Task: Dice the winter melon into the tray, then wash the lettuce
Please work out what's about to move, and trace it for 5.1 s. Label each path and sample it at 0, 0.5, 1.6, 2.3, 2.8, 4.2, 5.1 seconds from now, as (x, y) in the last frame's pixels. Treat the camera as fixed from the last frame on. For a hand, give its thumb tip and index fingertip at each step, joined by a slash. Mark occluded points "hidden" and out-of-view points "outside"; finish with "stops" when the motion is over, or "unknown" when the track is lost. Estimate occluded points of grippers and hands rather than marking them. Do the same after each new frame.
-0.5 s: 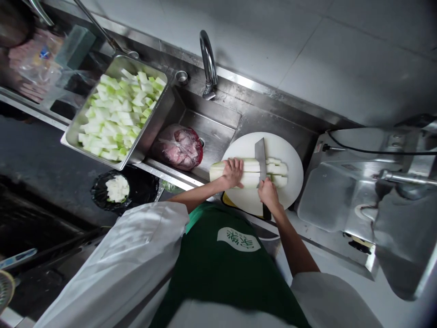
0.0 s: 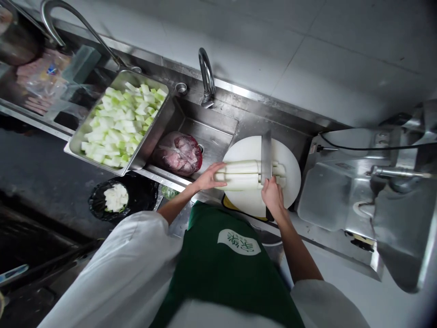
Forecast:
steel cleaver with black handle: (266, 164) (256, 170) (251, 170) (248, 166) (247, 168) (248, 178) (250, 172)
bunch of peeled winter melon strips: (246, 176) (244, 175) (241, 174) (239, 177) (236, 177) stops
left hand: (227, 184)/(228, 165) (226, 172)/(223, 169) (227, 173)/(224, 173) (225, 175)/(222, 175) (219, 171)/(219, 172) (272, 173)/(273, 168) (233, 141)/(229, 133)
right hand: (267, 180)/(267, 181) (258, 187)/(258, 188) (253, 188)/(254, 190) (251, 185)/(251, 186) (250, 189)/(250, 188) (250, 192)/(248, 193) (252, 192)/(251, 190)

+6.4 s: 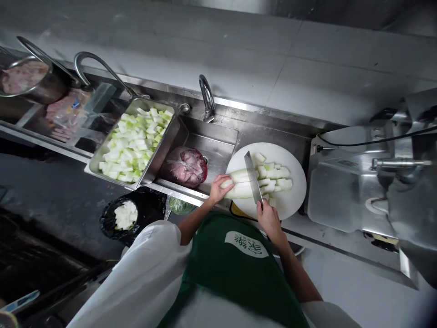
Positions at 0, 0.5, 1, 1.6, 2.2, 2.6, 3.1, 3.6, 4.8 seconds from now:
steel cleaver with black handle: (254, 181) (250, 176) (248, 173) (247, 179) (246, 181) (245, 174) (244, 185) (244, 179) (245, 179)
right hand: (259, 204)/(259, 205) (253, 197)/(253, 198) (253, 191)/(253, 194) (252, 199)/(252, 203) (250, 204)/(253, 206) (252, 197)/(255, 201) (250, 211)/(254, 215) (250, 201)/(253, 203) (251, 201)/(255, 205)

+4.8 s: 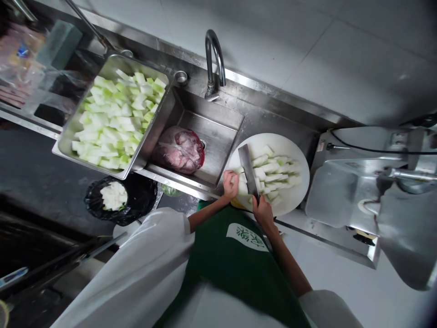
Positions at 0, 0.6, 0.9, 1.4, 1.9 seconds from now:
right hand: (254, 198)/(256, 200) (252, 198)/(255, 201) (253, 209)/(256, 212) (246, 201)/(249, 204) (252, 198)/(254, 199)

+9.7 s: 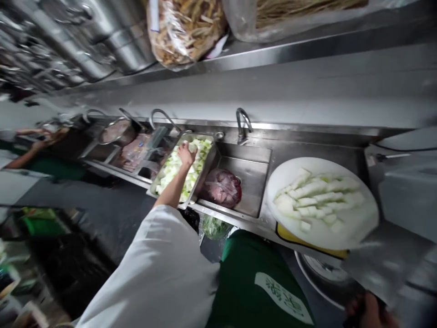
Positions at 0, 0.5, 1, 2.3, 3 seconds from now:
steel cleaver with black handle: hidden (329, 280) (295, 236) (290, 215) (215, 171)
handful of diced winter melon: hidden (292, 198) (297, 201) (303, 187) (207, 147)
left hand: (198, 147)/(192, 145) (287, 214)/(291, 187) (299, 225)/(301, 198) (306, 205)/(307, 190) (213, 155)/(207, 146)

